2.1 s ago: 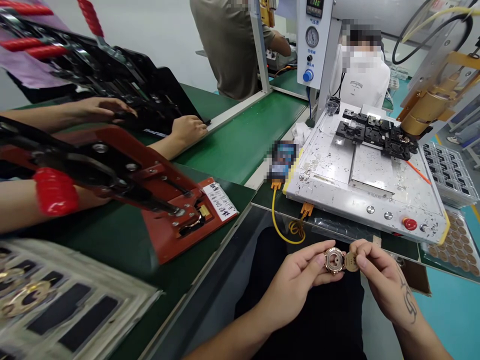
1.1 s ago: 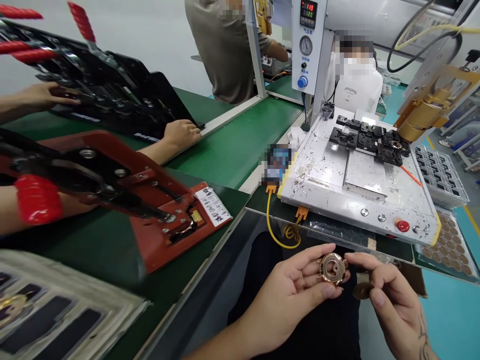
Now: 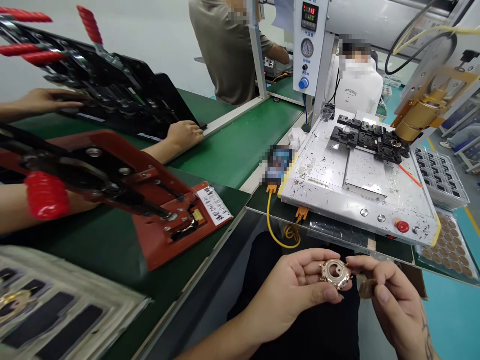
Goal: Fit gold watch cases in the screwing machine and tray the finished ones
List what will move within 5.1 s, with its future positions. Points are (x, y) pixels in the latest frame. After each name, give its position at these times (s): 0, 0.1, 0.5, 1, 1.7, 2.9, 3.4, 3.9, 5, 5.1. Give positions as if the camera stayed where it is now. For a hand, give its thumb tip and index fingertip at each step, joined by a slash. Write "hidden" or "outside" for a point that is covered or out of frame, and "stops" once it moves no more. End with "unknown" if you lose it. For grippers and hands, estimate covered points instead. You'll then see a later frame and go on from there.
gold watch case: (335, 273) (336, 273) (334, 271) (333, 267) (327, 265) (328, 262) (317, 254) (309, 258) (141, 280) (141, 256)
round brown case back: (367, 289) (366, 289) (365, 285) (361, 277) (328, 267) (329, 264) (317, 256) (309, 259) (141, 280) (141, 256)
red toggle press lever: (47, 196) (47, 196) (47, 196) (47, 196) (47, 196) (47, 196) (47, 196) (47, 196) outside outside
left hand: (348, 299)/(341, 261) (347, 299)/(340, 261) (347, 298)/(339, 258) (344, 289)/(338, 250) (328, 262)/(335, 247) (324, 274)/(335, 250) (318, 261)/(316, 251) (311, 261)/(312, 260) unknown
right hand: (377, 285)/(374, 294) (377, 284)/(374, 293) (376, 282)/(373, 291) (370, 273)/(367, 283) (335, 262)/(339, 273) (334, 263)/(341, 270) (321, 254)/(322, 256) (314, 260)/(315, 255) (234, 239)/(230, 215) (223, 229)/(220, 208)

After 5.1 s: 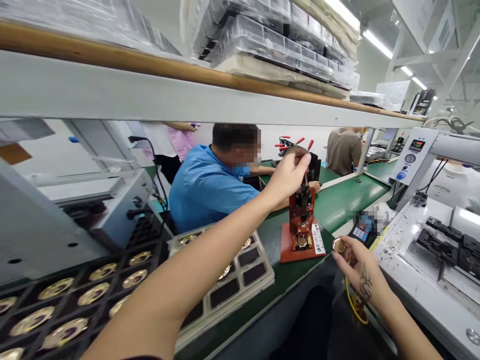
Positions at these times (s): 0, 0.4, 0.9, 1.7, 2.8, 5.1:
gold watch case: (339, 246) (313, 235) (304, 238) (294, 239) hidden hidden
gold watch case: (301, 241) (301, 239) (283, 239) (256, 236) (313, 265) hidden
gold watch case: (222, 271) (222, 271) (222, 271) (222, 271) (222, 271) (271, 255)
round brown case back: (339, 246) (313, 235) (304, 238) (294, 239) hidden hidden
red toggle press lever: (302, 162) (304, 173) (304, 173) (309, 172) (308, 211) (308, 211)
left hand: (307, 158)/(306, 161) (303, 246)/(304, 246) (289, 246)/(287, 243) (259, 244)/(264, 234) (315, 276)/(311, 257) (266, 256)/(270, 262)
right hand: (338, 256)/(338, 241) (316, 245)/(313, 238) (306, 245)/(303, 240) (312, 152)/(295, 165) (321, 259)/(310, 268) unknown

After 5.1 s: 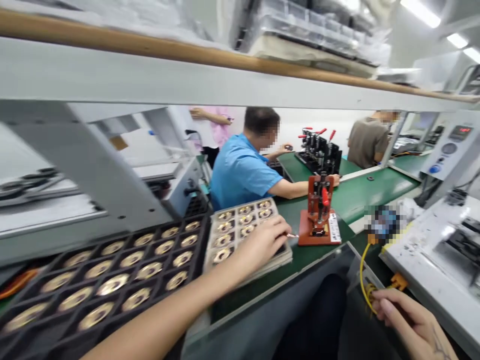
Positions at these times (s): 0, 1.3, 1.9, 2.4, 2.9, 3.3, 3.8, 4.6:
gold watch case: hidden outside outside outside outside (461, 343) outside outside
gold watch case: (289, 235) hidden outside outside outside outside stops
left hand: (286, 235)/(289, 240) outside outside outside outside (447, 344)/(473, 345) outside outside

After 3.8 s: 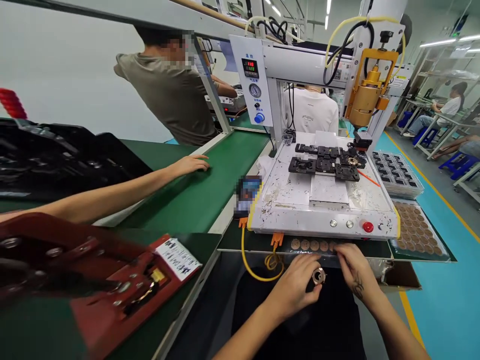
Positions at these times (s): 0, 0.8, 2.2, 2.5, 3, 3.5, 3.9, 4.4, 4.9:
gold watch case: (319, 276) (332, 273) (325, 257) (324, 262) (317, 268) (314, 274) (309, 277) (304, 282) (303, 283)
round brown case back: hidden hidden hidden (349, 261) (347, 270) (336, 272) (328, 272) (324, 280) (316, 282)
left hand: (313, 286)/(323, 272) (329, 282)/(339, 268) (322, 265)/(330, 253) (321, 270)/(326, 257) (325, 280)/(317, 261) (311, 268)/(318, 261) (304, 273)/(313, 262) (299, 279)/(309, 264) (297, 281)/(308, 264)
right hand: (343, 256)/(334, 252) (341, 260)/(335, 250) (354, 260)/(353, 262) (350, 258)/(347, 253) (346, 269)/(341, 260) (336, 269)/(332, 264) (330, 266)/(331, 270) (326, 272)/(329, 282) (319, 274)/(326, 285)

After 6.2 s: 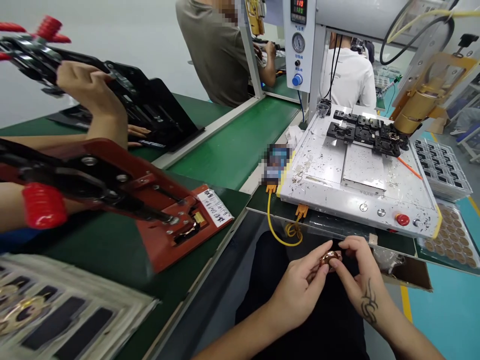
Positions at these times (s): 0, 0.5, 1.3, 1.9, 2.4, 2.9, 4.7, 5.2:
gold watch case: hidden hidden (183, 230) (183, 230) (179, 227) (159, 246) hidden hidden
gold watch case: (331, 257) (319, 249) (298, 257) (259, 221) (200, 215) (187, 224) hidden hidden
round brown case back: hidden hidden hidden (117, 262) (150, 239) (122, 263) hidden hidden
round brown case back: (331, 259) (319, 250) (302, 258) (260, 221) (200, 215) (187, 224) hidden hidden
red toggle press lever: (43, 205) (43, 205) (43, 205) hidden (21, 217) stops
left hand: (330, 266)/(334, 242) (321, 256)/(318, 253) (299, 265)/(299, 257) unknown
right hand: (336, 259)/(335, 256) (323, 250)/(324, 251) (306, 265)/(291, 250) (253, 238)/(255, 214) (198, 228)/(201, 214) (179, 230)/(183, 221) unknown

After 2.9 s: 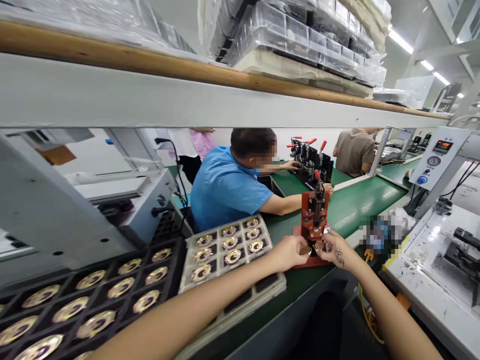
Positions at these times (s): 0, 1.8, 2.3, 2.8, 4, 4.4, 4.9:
gold watch case: (304, 250) (133, 343) hidden hidden hidden hidden hidden
gold watch case: (205, 294) (205, 294) (204, 293) (289, 263) hidden outside outside
left hand: (308, 256)/(307, 252) (141, 321)/(141, 325) (207, 295)/(191, 303) (290, 268)/(288, 266) outside outside outside

